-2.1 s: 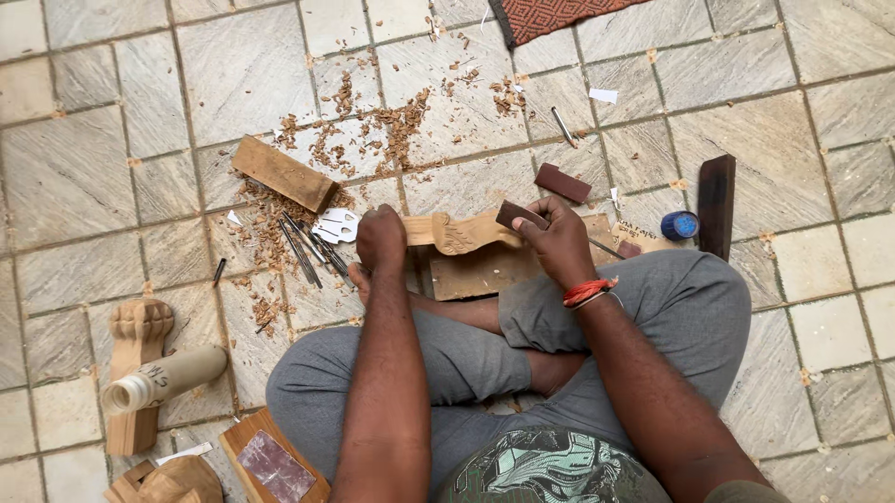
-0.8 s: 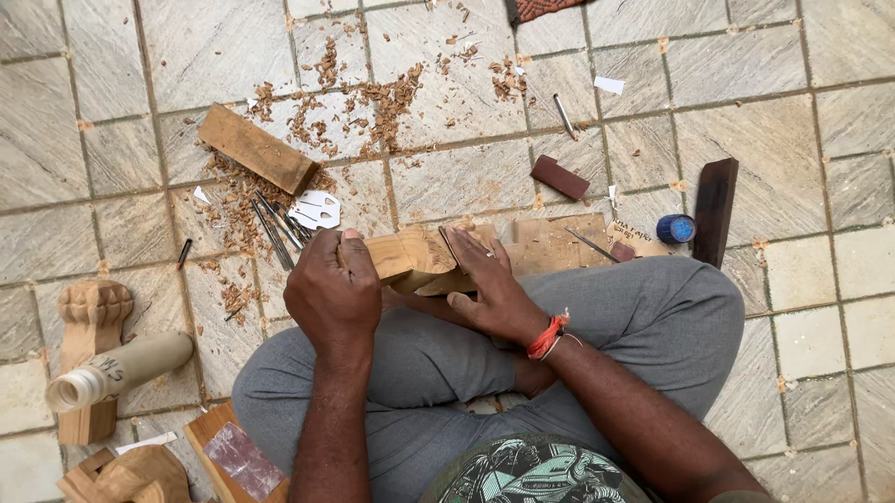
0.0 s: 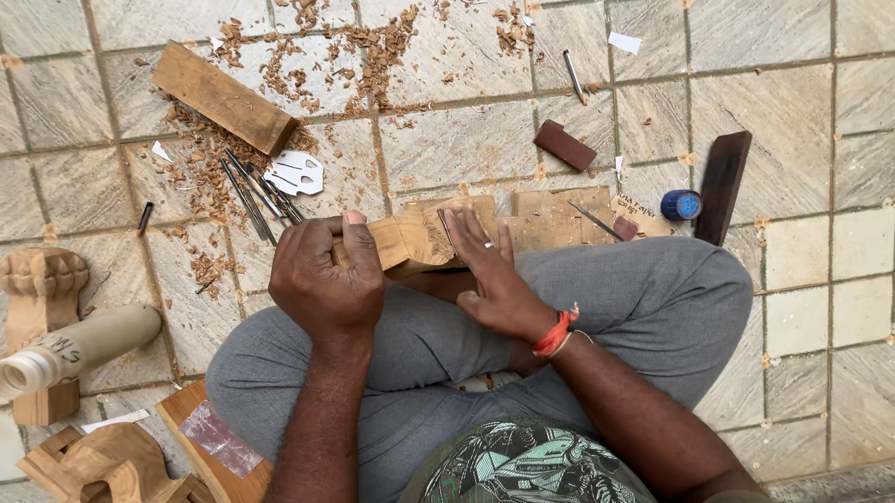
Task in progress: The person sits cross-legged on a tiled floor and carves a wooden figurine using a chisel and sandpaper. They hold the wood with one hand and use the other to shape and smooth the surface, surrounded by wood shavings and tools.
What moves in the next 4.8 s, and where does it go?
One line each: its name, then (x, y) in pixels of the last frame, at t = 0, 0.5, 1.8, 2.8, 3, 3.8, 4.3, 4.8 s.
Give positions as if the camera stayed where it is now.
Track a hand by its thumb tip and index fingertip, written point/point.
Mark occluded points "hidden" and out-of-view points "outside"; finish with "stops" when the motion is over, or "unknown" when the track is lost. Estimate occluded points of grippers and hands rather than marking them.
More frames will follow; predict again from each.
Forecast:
carved wooden lion-paw leg: (413, 239) (416, 248) (423, 257) (419, 248) (421, 245) (438, 261) (432, 260) (405, 188)
folded brown sandpaper piece: (446, 226) hidden hidden (456, 238) (458, 234) (466, 216) (490, 230) (502, 229)
left hand: (351, 214)/(348, 236) (360, 224)/(356, 240) (364, 239)/(363, 255) (352, 224)/(360, 238) (347, 211)/(354, 230) (427, 287)/(404, 290) (403, 263)/(360, 249) (401, 157)/(320, 101)
right hand: (468, 286)/(449, 206) (473, 259)/(453, 197) (460, 273)/(461, 207) (447, 307)/(459, 237) (455, 277)/(451, 231) (501, 274)/(476, 216) (489, 251)/(481, 211) (508, 229)/(505, 201)

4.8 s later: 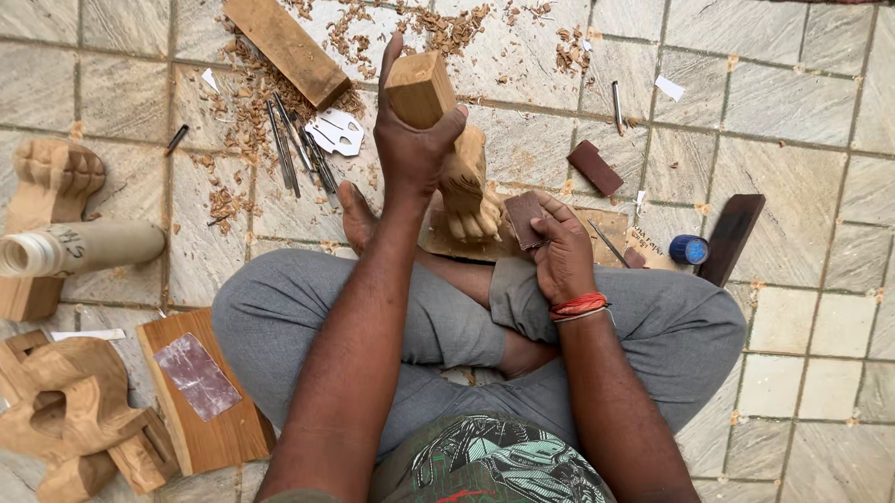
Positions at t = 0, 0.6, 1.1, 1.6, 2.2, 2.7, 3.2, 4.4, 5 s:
folded brown sandpaper piece: (524, 219) (507, 228) (493, 216) (508, 233) (508, 244) (492, 199) (504, 232) (498, 231) (496, 234)
left hand: (458, 119)/(395, 42) (457, 100)/(423, 55) (464, 98)/(434, 60) (466, 99)/(433, 62) (443, 88)/(425, 64) (438, 94)/(422, 81) (433, 89)/(418, 68) (414, 87)/(384, 80) (418, 94)/(395, 84)
right hand: (532, 220)/(532, 194) (496, 223)/(510, 213) (491, 223)/(499, 221) (489, 215)/(495, 209) (495, 219)/(501, 217) (485, 215)/(497, 204) (485, 215)/(506, 195) (498, 231)/(500, 225) (483, 230)/(496, 234)

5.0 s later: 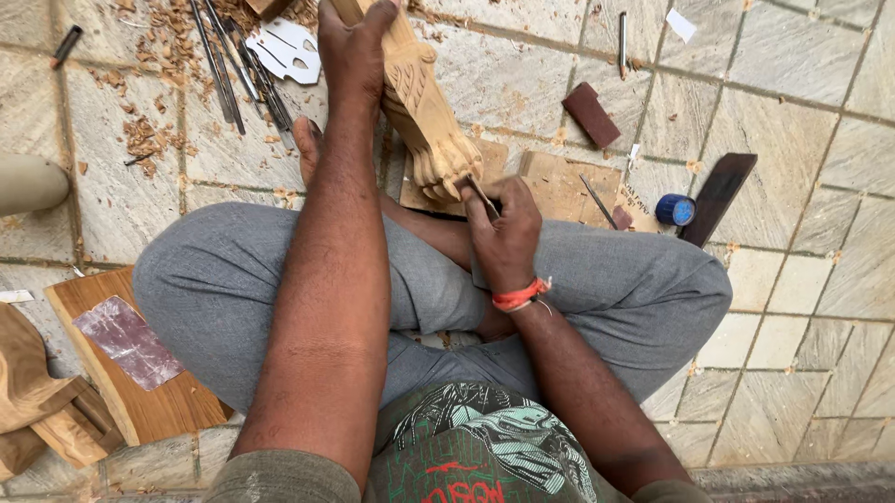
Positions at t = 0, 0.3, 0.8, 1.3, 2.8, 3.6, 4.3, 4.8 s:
carved wooden lion-paw leg: (414, 91) (418, 93) (414, 87) (421, 90) (407, 84) (403, 79) (420, 86) (459, 96)
folded brown sandpaper piece: (478, 194) (477, 203) (468, 169) (484, 192) (471, 154) (497, 157) (489, 131) (493, 164)
left hand: (387, 11)/outside (392, 4)/outside (393, 3)/outside outside (386, 4)/outside (367, 3)/outside (407, 1)/outside (471, 14)/(444, 2)
right hand: (463, 189)/(478, 194) (466, 187)/(476, 184) (465, 178)/(478, 184) (471, 176)/(485, 182) (465, 170)/(484, 174) (485, 170)/(499, 186) (476, 130)/(491, 142) (486, 163)/(490, 151)

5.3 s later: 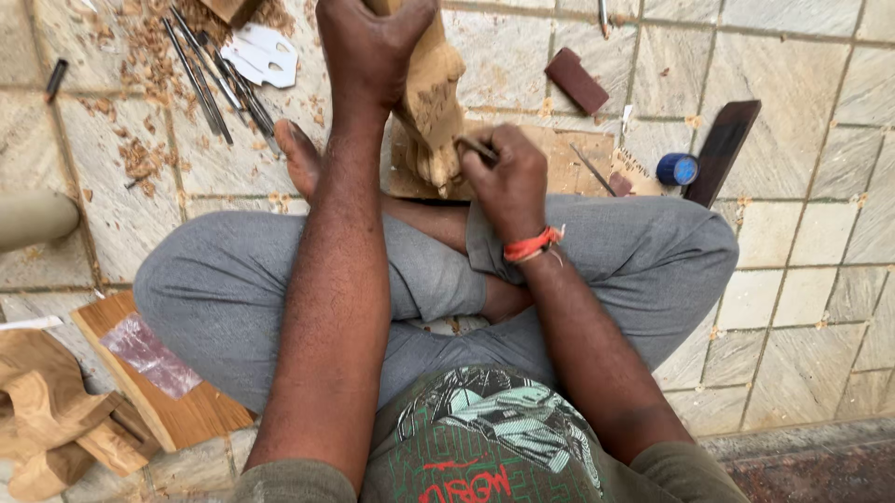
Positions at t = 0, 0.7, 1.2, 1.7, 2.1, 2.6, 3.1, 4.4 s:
carved wooden lion-paw leg: (429, 87) (397, 82) (389, 82) (453, 168) (455, 210) (440, 200) (434, 195) (457, 209)
folded brown sandpaper piece: (475, 148) (488, 159) (494, 145) (493, 143) (489, 136) (476, 143) (466, 147) (482, 168)
left hand: (429, 3)/outside outside outside (425, 180)/(328, 94) (449, 263)/(435, 251) (423, 241)/(404, 226) (406, 226)/(386, 208) (444, 280)/(431, 227)
right hand: (467, 154)/(471, 152) (467, 156)/(481, 167) (477, 136)/(482, 148) (483, 129)/(485, 140) (473, 134)/(486, 149) (464, 128)/(476, 146) (465, 121)/(475, 136) (468, 169)/(475, 170)

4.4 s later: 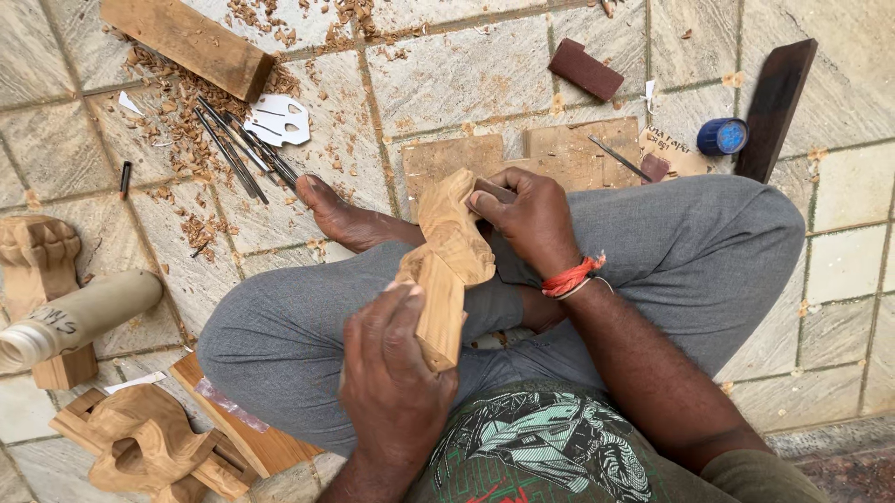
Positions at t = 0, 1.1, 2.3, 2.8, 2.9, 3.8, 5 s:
carved wooden lion-paw leg: (447, 261) (451, 255) (441, 256) (434, 257) (442, 257) (441, 263) (429, 259)
folded brown sandpaper piece: (491, 193) (488, 174) (489, 170) (487, 180) (487, 181) (496, 202) (500, 181)
left hand: (450, 329)/(415, 292) (460, 306)/(406, 287) (450, 310)/(390, 290) (447, 309)/(382, 289) (452, 312)/(394, 294) (455, 311)/(393, 293) (445, 303)/(375, 290)
right hand: (475, 198)/(485, 195) (466, 183)/(487, 194) (471, 182)/(490, 186) (470, 193)/(486, 190) (472, 200)/(489, 200) (480, 198)/(501, 205) (483, 193)/(500, 203)

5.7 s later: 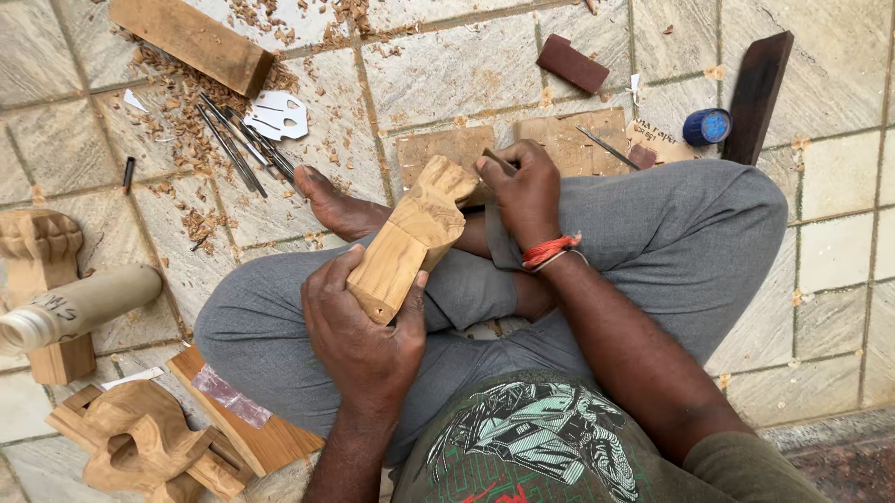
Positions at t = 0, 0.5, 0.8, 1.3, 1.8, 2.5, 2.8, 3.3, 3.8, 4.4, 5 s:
carved wooden lion-paw leg: (415, 235) (376, 167) (398, 154) (407, 140) (398, 145) (404, 144) (404, 137) (404, 132) (409, 135) (395, 144) (400, 135)
folded brown sandpaper piece: (498, 163) (480, 198) (468, 198) (449, 171) (437, 173) (443, 162) (436, 143) (432, 129) (454, 210) (426, 175) (419, 140)
left hand: (423, 276)/(353, 250) (317, 100)/(280, 94) (330, 57)/(322, 56) (347, 64)/(341, 63) (337, 58)/(330, 57) (345, 48)/(336, 45) (354, 54)/(342, 52) (352, 53)/(338, 50) (349, 58)/(336, 54) (343, 50)/(333, 49) (355, 56)/(341, 51)
right hand: (474, 168)/(490, 175) (468, 195)/(471, 192) (455, 191)/(462, 188) (430, 162)/(452, 181) (421, 156)/(449, 176) (428, 154)/(457, 166) (427, 148)/(453, 164) (414, 135)/(437, 145) (441, 189)/(450, 202) (404, 151)/(425, 167) (414, 161)/(435, 171)

